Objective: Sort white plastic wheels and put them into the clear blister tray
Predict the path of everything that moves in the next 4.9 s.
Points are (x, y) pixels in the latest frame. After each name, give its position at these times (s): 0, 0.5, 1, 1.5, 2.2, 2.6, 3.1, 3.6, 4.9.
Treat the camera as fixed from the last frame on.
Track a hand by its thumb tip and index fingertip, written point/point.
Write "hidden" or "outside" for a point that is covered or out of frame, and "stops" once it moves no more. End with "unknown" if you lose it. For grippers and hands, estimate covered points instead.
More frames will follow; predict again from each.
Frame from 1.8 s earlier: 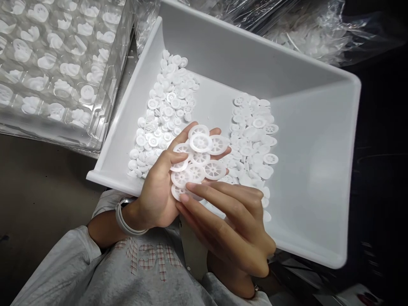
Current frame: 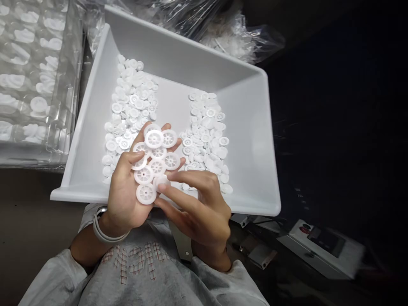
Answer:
bunch of white plastic wheels: (154, 159) (153, 159) (151, 158) (151, 158) (153, 159) (153, 159) (152, 160) (156, 161) (161, 164)
white plastic wheel: (161, 183) (169, 175) (163, 176) (164, 173) (165, 177) (172, 183) (233, 167) hidden hidden
left hand: (146, 147)/(152, 122) (146, 146)/(151, 121) (145, 146)/(150, 121) (144, 144)/(147, 121) (145, 145)/(152, 121) (147, 145)/(152, 122) (147, 148)/(146, 122) (149, 147)/(155, 122) (157, 151)/(164, 127)
right hand: (158, 194)/(155, 185) (167, 181)/(171, 174) (170, 171)/(170, 170) (173, 170)/(174, 168) (159, 180)/(163, 168) (165, 183)/(174, 177) (223, 166)/(226, 160) (171, 173)/(178, 155) (171, 155)/(171, 138)

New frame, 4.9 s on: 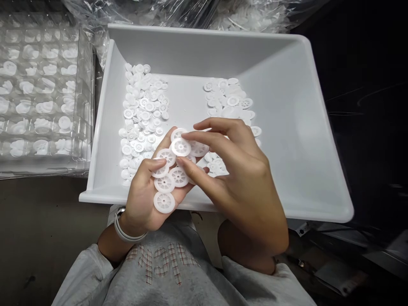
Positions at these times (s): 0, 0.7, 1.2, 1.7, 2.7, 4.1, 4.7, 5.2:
left hand: (168, 153)/(175, 128) (162, 151)/(166, 124) (161, 151)/(169, 125) (162, 151)/(165, 126) (164, 159)/(175, 127) (169, 157)/(183, 127) (160, 143)/(184, 121) (158, 142)/(179, 121)
right hand: (183, 156)/(181, 138) (201, 167)/(204, 148) (201, 167)/(207, 145) (204, 168)/(210, 143) (199, 171)/(211, 140) (183, 166)/(171, 163) (176, 173)/(162, 175) (178, 184)/(167, 191)

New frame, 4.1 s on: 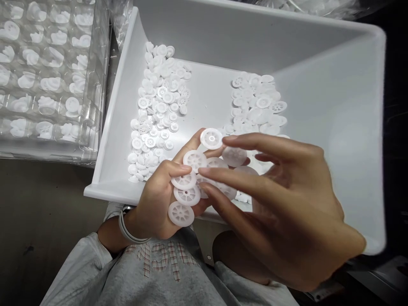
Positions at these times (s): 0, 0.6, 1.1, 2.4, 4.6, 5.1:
bunch of white plastic wheels: (201, 170) (196, 170) (200, 170) (201, 167) hidden (176, 157)
left hand: (198, 163)/(214, 126) (186, 144)/(220, 119) (183, 141)/(211, 118) (173, 141)/(198, 120) unknown
right hand: (212, 176)/(202, 173) (202, 182)/(186, 184) (200, 194)/(188, 203) (212, 215)/(186, 208) (159, 206)/(154, 192) (131, 233)/(147, 216)

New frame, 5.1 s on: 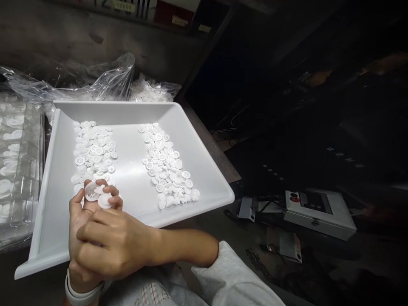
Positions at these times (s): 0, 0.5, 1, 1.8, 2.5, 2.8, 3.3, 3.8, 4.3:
bunch of white plastic wheels: (99, 194) (91, 207) (96, 222) hidden hidden hidden hidden (116, 205) hidden
left hand: (91, 184)/(98, 182) (92, 189)/(90, 190) (103, 193)/(97, 204) (150, 209)/(140, 201) (139, 198)/(136, 199) (138, 195)/(134, 185) (143, 209)/(137, 202) (132, 199)/(121, 193) (129, 196)/(127, 187)
right hand: (62, 267)/(81, 248) (111, 221)/(112, 225) (146, 168)/(134, 164) (151, 171)/(142, 171) (153, 173)/(146, 177) (153, 171)/(145, 176) (149, 175)/(146, 177) (150, 175)/(145, 176) (144, 175)/(139, 173)

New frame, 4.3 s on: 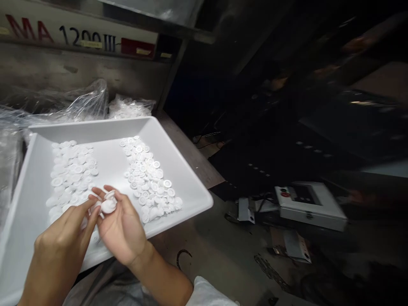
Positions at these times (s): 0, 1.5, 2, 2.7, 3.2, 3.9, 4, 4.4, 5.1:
bunch of white plastic wheels: hidden (92, 243) (79, 233) (71, 229) (69, 234) (67, 240) (57, 241) (39, 238) (80, 239)
bunch of four white plastic wheels: (108, 204) (107, 206) (107, 204) (105, 204) (102, 206) (103, 204) (103, 205) (103, 204) (100, 208)
left hand: (97, 210)/(94, 201) (108, 226)/(106, 223) (96, 220)/(92, 224) (87, 216)/(87, 207) (110, 235)/(105, 219) (90, 225)/(86, 212) (84, 224)/(80, 213) (60, 219)/(68, 210) (101, 234)/(92, 230)
right hand: (113, 187)/(109, 186) (116, 190)/(104, 184) (121, 187)/(106, 179) (120, 187)/(100, 181) (117, 188)/(97, 181) (126, 185)/(98, 181) (126, 186)/(98, 181) (120, 187)/(98, 182) (117, 192)/(95, 187)

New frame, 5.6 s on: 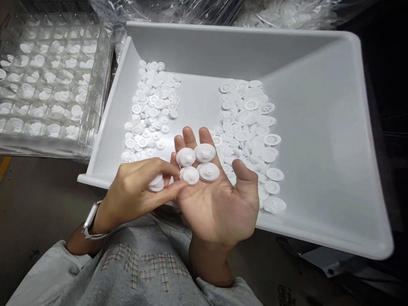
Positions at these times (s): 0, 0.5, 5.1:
left hand: (178, 186)/(176, 177) (177, 177)/(177, 166) unknown
right hand: (234, 153)/(209, 130) (219, 152)/(206, 136) (16, 63)/(22, 58)

